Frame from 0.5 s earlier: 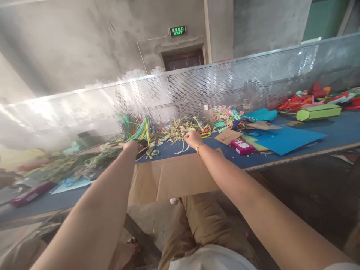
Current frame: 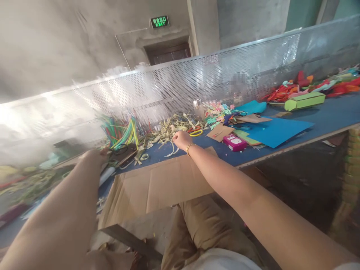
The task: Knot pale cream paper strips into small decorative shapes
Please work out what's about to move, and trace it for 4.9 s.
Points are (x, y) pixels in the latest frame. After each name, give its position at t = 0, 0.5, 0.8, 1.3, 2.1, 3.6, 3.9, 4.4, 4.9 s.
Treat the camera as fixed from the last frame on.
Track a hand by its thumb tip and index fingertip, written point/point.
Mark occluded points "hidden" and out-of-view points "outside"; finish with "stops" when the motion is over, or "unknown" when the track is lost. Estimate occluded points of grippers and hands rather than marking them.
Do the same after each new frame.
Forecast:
knotted cream paper strip: (173, 144) (172, 144) (171, 144) (172, 144) (166, 143) (168, 143) stops
right hand: (174, 140)/(173, 142) (171, 140)/(171, 141) (170, 140)/(170, 140) (170, 140)/(170, 140) (166, 141)/(165, 137) (166, 142)/(164, 137) (165, 143)/(164, 140) (167, 141)/(166, 139) (169, 140)/(168, 139)

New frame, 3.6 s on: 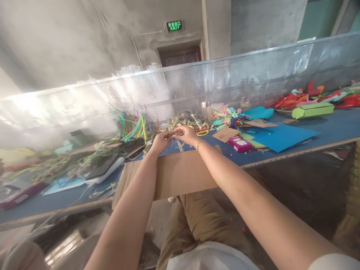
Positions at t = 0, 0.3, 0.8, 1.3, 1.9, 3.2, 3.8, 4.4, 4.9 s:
right hand: (175, 138)/(173, 134) (174, 139)/(173, 136) (175, 137)/(175, 135) (177, 136)/(176, 136) (177, 136)/(177, 134) stops

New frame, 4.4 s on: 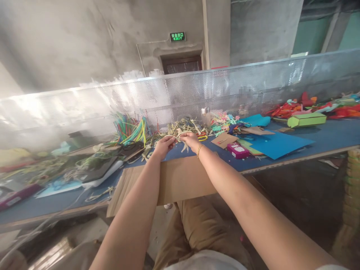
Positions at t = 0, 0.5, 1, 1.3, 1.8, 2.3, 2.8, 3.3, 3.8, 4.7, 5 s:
right hand: (180, 138)/(180, 137) (179, 139)/(179, 139) (179, 144)/(180, 144) (180, 136)/(181, 139) (177, 137)/(177, 139) (178, 136)/(176, 136) (178, 138)/(178, 138) (180, 134)/(181, 136) (179, 138)/(180, 141) (176, 140)/(179, 142) (176, 143)/(178, 145)

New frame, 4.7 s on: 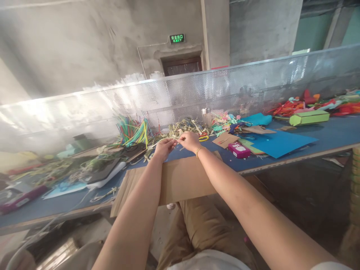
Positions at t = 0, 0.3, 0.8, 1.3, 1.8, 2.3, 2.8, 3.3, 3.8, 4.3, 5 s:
pale cream paper strip: (167, 140) (166, 139) (164, 140) (163, 142) (163, 143) (161, 143) (161, 140) (162, 140) (162, 150) (163, 150) (160, 141)
right hand: (177, 140)/(180, 143) (177, 143)/(179, 146) (176, 146)/(179, 148) (179, 141)/(179, 144) (178, 143)/(180, 146) (180, 143)/(181, 145) (173, 142)/(171, 140) (172, 142)/(171, 143) (175, 140)/(171, 137) (178, 137)/(177, 139) (178, 137)/(178, 138)

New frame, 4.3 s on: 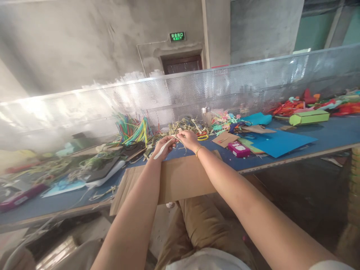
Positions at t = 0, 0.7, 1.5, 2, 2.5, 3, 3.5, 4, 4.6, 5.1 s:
pale cream paper strip: (163, 149) (159, 140) stops

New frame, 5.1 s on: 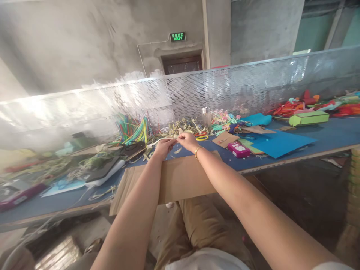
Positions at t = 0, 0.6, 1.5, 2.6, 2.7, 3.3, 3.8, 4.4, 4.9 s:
pale cream paper strip: (160, 140) (161, 140) (161, 142) (158, 141) (158, 141) (158, 141) (164, 132) (159, 141) (157, 142)
right hand: (177, 140)/(178, 142) (176, 138)/(177, 141) (178, 137)/(178, 139) (179, 140)/(180, 142) (179, 140)/(180, 142) (172, 140)/(170, 140) (173, 139)/(173, 139) (181, 135)/(181, 135) (176, 145)/(176, 141)

